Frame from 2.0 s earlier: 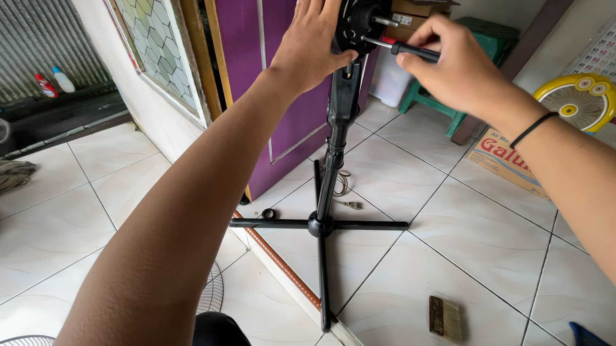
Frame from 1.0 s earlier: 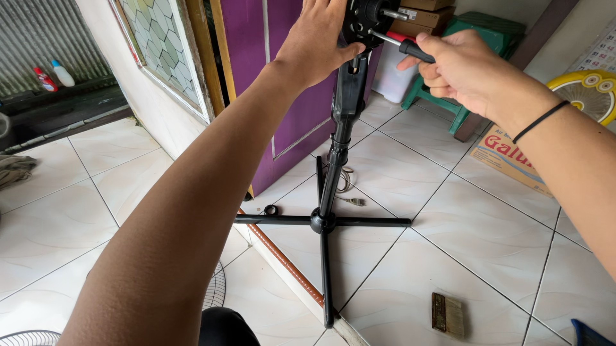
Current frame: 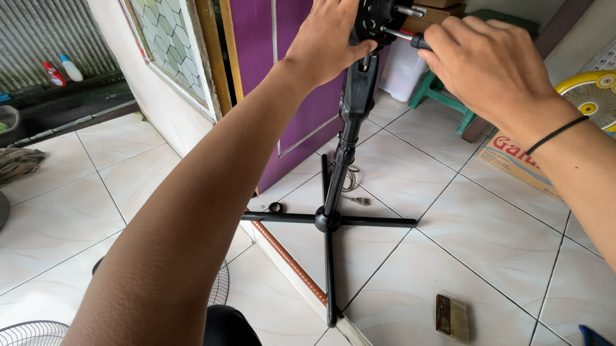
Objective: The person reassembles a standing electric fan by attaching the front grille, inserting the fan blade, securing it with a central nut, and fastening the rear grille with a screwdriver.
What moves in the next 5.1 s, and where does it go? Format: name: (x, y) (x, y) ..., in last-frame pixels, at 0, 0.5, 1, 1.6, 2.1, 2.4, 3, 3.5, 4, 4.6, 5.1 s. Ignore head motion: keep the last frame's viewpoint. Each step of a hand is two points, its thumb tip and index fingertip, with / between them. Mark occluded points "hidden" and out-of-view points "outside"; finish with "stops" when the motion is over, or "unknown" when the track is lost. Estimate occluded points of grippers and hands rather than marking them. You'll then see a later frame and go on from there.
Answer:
black-handled screwdriver: (417, 40) (417, 42) (418, 46) (422, 43) (413, 56) (419, 43) (415, 44) (417, 44) (412, 45) (422, 53) (417, 119)
left hand: (373, 46)/outside (372, 45)/(360, 7) (369, 49)/outside (369, 49)/outside (368, 51)/outside (369, 49)/(359, 4) (369, 49)/outside (372, 50)/(363, 7) (370, 49)/(357, 15) (367, 47)/(352, 27) (365, 38)/(344, 37)
right hand: (422, 56)/(443, 46) (424, 59)/(443, 44) (422, 57)/(431, 48) (425, 52)/(441, 44) (410, 61)/(420, 60) (415, 61)/(428, 52) (421, 49)/(436, 52) (425, 61)/(434, 45) (405, 57)/(407, 41) (415, 60)/(418, 52) (411, 126)/(415, 124)

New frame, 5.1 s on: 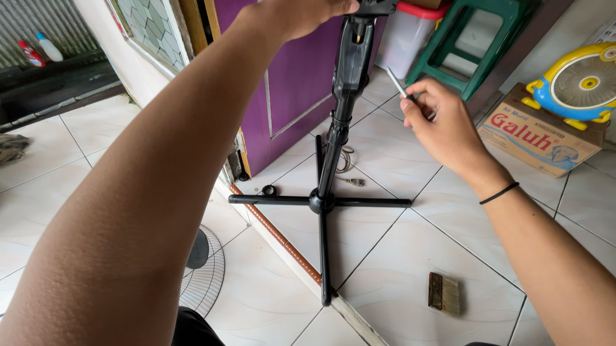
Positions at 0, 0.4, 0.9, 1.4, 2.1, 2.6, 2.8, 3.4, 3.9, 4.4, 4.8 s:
black-handled screwdriver: (405, 95) (391, 144) (380, 225) (375, 246) (371, 239) stops
left hand: (357, 9)/(336, 8) (348, 37)/(331, 25) (329, 190)/(318, 173) (312, 210)/(301, 194) (261, 188)/(249, 166) (113, 192)/(94, 164) (24, 245)/outside outside outside outside outside
right hand: (402, 103)/(406, 101) (387, 146)/(391, 142) (375, 224)/(382, 223) (371, 242)/(380, 231) (325, 173)/(326, 165) (212, 176)/(201, 152) (149, 208)/(133, 183) outside/(6, 338) outside outside (67, 342)/(3, 345)

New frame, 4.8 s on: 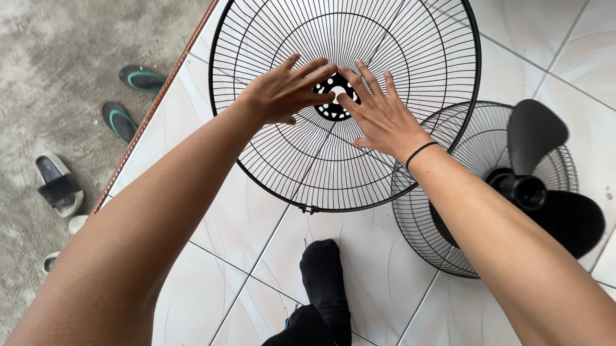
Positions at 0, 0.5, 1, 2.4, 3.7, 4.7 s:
black wire fan grille with thick rim: (337, 94) (443, 75) outside hidden hidden hidden
left hand: (295, 127)/(336, 95) (368, 110)/(436, 76) outside unknown
right hand: (355, 146)/(340, 95) (442, 148)/(448, 79) outside unknown

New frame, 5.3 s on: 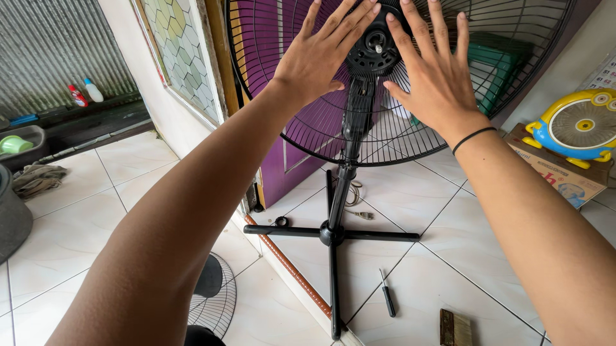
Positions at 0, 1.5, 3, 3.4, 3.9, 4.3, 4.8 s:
black wire fan grille with thick rim: (374, 44) (365, 55) stops
black plastic ring nut: (282, 221) (282, 221) (299, 207) (302, 199) (315, 199) (329, 222) (339, 179)
small black blade cap: (258, 208) (258, 208) hidden (264, 185) (316, 230) (319, 249) (297, 291)
left hand: (343, 91)/(376, 13) (333, 123)/(328, 60) (275, 198)/(265, 185) (271, 196)/(269, 188) (316, 234)/(310, 221) (317, 255)/(317, 233) (315, 195)/(309, 186)
right hand: (384, 86)/(389, 16) (380, 127)/(384, 73) (291, 211)/(301, 199) (294, 206)/(302, 195) (308, 205)/(313, 192) (323, 234)/(323, 215) (331, 198)/(334, 160)

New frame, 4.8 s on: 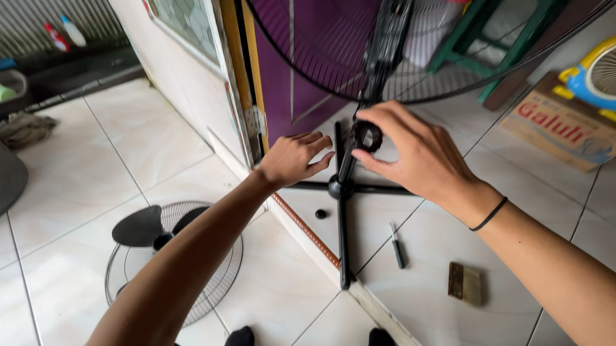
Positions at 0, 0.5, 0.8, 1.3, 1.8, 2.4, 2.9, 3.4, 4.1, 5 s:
black wire fan grille with thick rim: (404, 10) outside outside outside outside outside stops
black plastic ring nut: (366, 136) outside outside outside outside outside outside outside outside outside
left hand: (333, 153)/(326, 144) (380, 8)/outside (380, 24)/outside (388, 21)/outside (401, 5)/outside outside outside outside stops
right hand: (357, 154)/(364, 116) (409, 16)/outside (403, 19)/outside (406, 17)/outside (400, 10)/outside (411, 15)/outside (409, 14)/outside (409, 33)/outside (404, 10)/outside (401, 10)/outside

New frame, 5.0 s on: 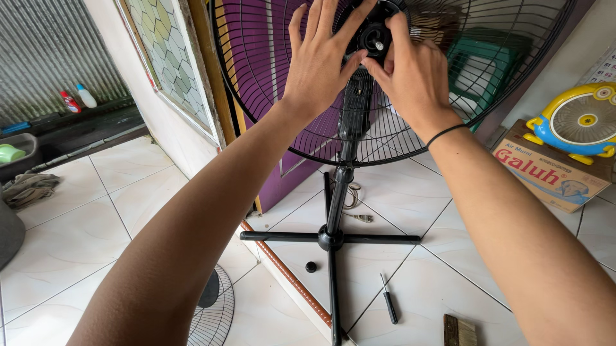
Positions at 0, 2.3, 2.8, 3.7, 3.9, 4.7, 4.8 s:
right hand: (364, 63)/(387, 26) (364, 61)/(377, 16) (363, 56)/(376, 20) (365, 65)/(390, 8) (372, 63)/(375, 18) (365, 58)/(391, 3) (367, 64)/(396, 18)

